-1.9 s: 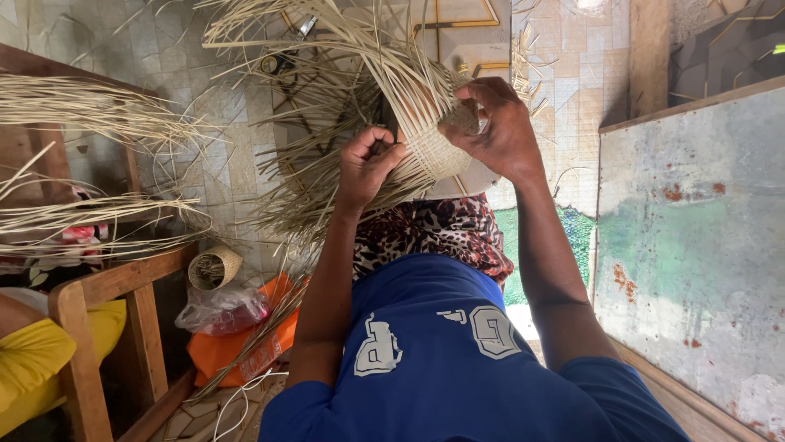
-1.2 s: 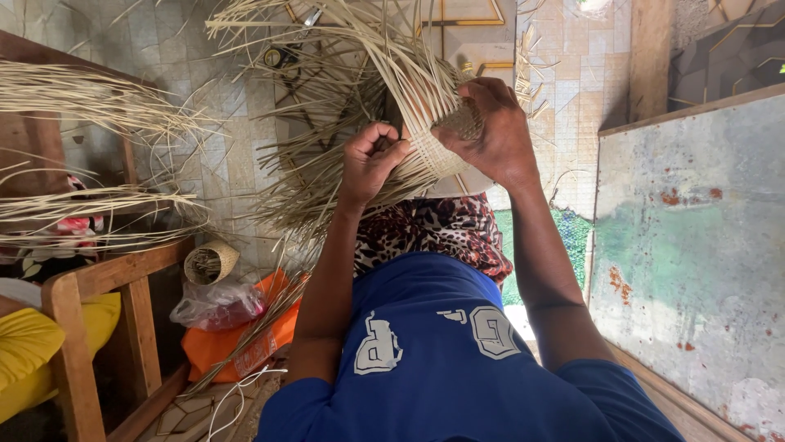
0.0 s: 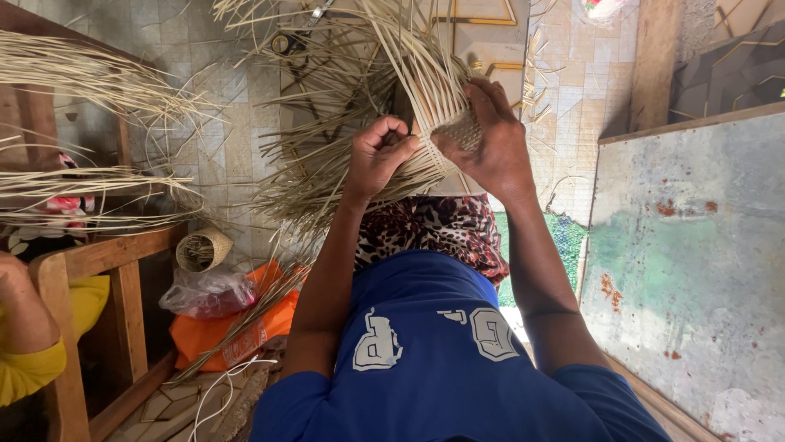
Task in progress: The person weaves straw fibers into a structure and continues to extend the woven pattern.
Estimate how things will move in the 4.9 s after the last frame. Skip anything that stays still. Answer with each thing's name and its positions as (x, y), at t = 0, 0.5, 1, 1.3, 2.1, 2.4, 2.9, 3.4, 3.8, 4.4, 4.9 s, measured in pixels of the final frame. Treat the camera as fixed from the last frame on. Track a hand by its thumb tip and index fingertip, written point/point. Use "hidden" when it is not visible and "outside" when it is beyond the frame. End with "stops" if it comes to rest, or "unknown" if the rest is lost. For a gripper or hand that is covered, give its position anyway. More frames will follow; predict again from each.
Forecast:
partly woven straw basket: (446, 135) (448, 134) (441, 127) (437, 120) (439, 119) (434, 115) (440, 115) (443, 114) (438, 118) stops
left hand: (417, 140)/(406, 146) (417, 140)/(408, 147) (418, 140)/(409, 137) (418, 141)/(410, 137) (364, 145)/(365, 143) (304, 148)/(306, 143) (387, 131)/(385, 138) (369, 139)/(367, 156) (334, 121)/(331, 135) (400, 148)/(405, 149) (265, 174)/(264, 160)
right hand: (437, 135)/(464, 88) (427, 141)/(463, 85) (423, 143)/(455, 85) (410, 104)/(416, 43) (407, 131)/(442, 65) (407, 130)/(445, 62) (410, 128)/(451, 59) (410, 129)/(448, 62) (409, 128)/(447, 61) stops

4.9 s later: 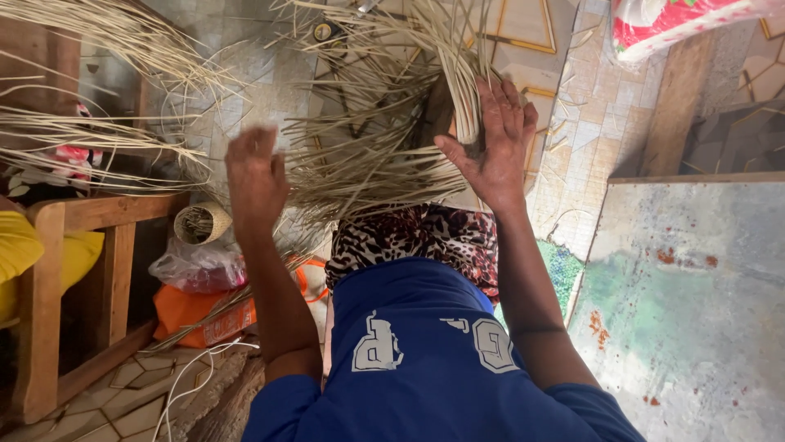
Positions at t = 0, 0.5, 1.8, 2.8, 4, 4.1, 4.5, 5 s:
partly woven straw basket: (466, 135) (471, 132) (491, 137) (485, 139) (487, 136) stops
left hand: (287, 160)/(289, 146) (439, 133)/(442, 135) (467, 139)/(443, 146) (456, 149)/(455, 133) (465, 133)/(452, 82) (466, 132)/(456, 82) (467, 125)/(461, 122) (464, 133)/(454, 72)
right hand: (435, 139)/(481, 81) (442, 134)/(483, 75) (505, 126)/(537, 102) (473, 145)/(467, 106) (513, 179)/(516, 205) (508, 156)/(503, 165) (471, 129)/(472, 95) (500, 108)/(492, 106)

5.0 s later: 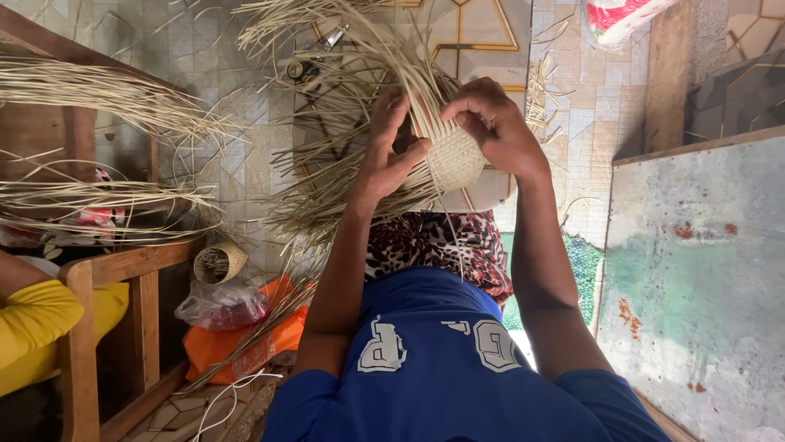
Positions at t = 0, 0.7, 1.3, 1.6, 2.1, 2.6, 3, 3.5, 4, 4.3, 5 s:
left hand: (431, 145)/(410, 93) (420, 144)/(343, 90) (424, 143)/(418, 135) (419, 139)/(420, 131) (427, 138)/(423, 136) (424, 147)/(422, 138) (426, 141)/(422, 139) (428, 142)/(424, 137) (437, 139)/(405, 78) (437, 135)/(427, 114) (439, 132)/(406, 83)
right hand: (456, 118)/(447, 117) (420, 145)/(437, 130) (425, 141)/(423, 124) (424, 141)/(427, 137) (440, 140)/(439, 137) (431, 130)/(431, 125) (434, 144)/(430, 148) (442, 143)/(433, 140) (464, 114)/(465, 114) (460, 116)/(459, 110) (443, 126)/(442, 124)

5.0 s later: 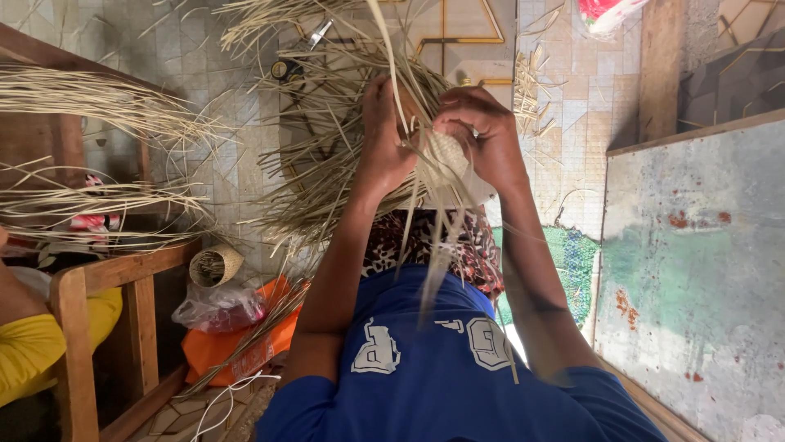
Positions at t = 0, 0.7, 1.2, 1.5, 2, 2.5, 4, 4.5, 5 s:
left hand: (431, 129)/(396, 79) (422, 124)/(410, 81) (442, 117)/(412, 86) (426, 124)/(418, 104) (404, 94)/(405, 86) (426, 115)/(415, 94) (447, 108)/(423, 80) (442, 102)/(426, 93) (414, 67)/(401, 64)
right hand: (434, 123)/(433, 120) (431, 118)/(422, 98) (437, 120)/(428, 97) (437, 111)/(436, 113) (431, 122)/(436, 121) (442, 122)/(437, 113) (438, 89)/(441, 90) (446, 96)/(445, 99) (462, 173)/(442, 192)

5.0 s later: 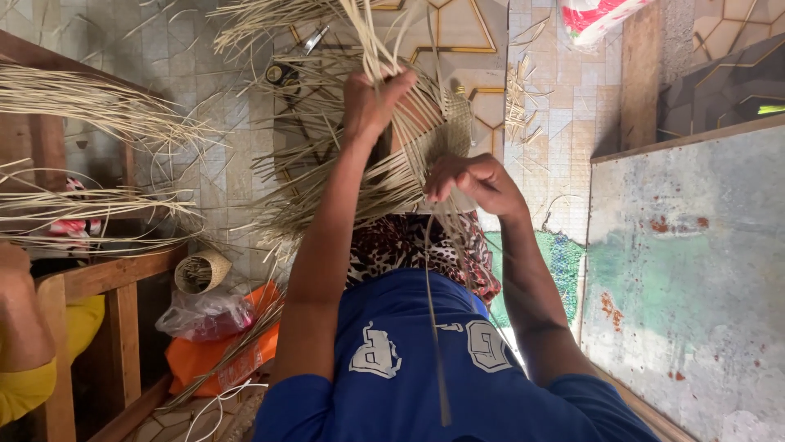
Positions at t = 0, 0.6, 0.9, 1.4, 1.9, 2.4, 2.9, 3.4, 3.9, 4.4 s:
partly woven straw basket: (433, 133) (439, 133) (442, 136) (449, 131) (452, 131) (451, 133) (454, 133) (444, 139) (448, 135) (449, 147)
left hand: (410, 74)/(396, 71) (380, 102)/(375, 114) (465, 174)/(472, 147) (470, 172)/(473, 158) (470, 172)/(475, 158) (472, 169)/(477, 158) (444, 156)/(440, 141) (412, 130)/(401, 152) (411, 136)/(413, 146) (414, 143)/(415, 149)
right hand: (459, 179)/(439, 197) (437, 177)/(430, 176) (466, 174)/(460, 170) (462, 116)/(448, 97) (469, 98)/(473, 96) (461, 107)/(461, 106) (305, 225)/(307, 219) (484, 111)/(472, 132) (439, 142)/(436, 163) (520, 60)/(472, 94)

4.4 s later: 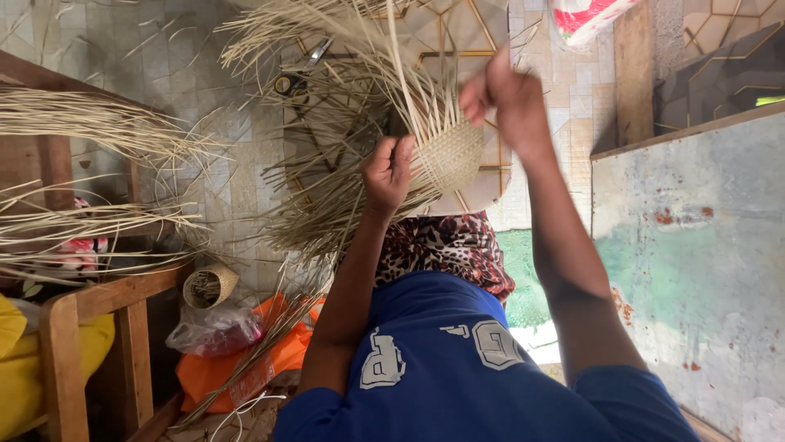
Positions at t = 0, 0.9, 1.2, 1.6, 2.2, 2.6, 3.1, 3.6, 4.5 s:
left hand: (410, 145)/(411, 151) (419, 150)/(411, 161) (419, 154)/(409, 167) (416, 157)/(412, 167) (413, 163)/(414, 146) (409, 161)/(413, 153) (411, 160)/(402, 152) (412, 153)/(399, 122) (416, 153)/(396, 128)
right hand: (509, 58)/(464, 95) (383, 62)/(400, 40) (464, 137)/(487, 86) (448, 120)/(470, 89) (422, 143)/(429, 135) (416, 153)/(413, 137) (428, 168)/(421, 175) (415, 152)/(402, 95) (425, 155)/(419, 149)

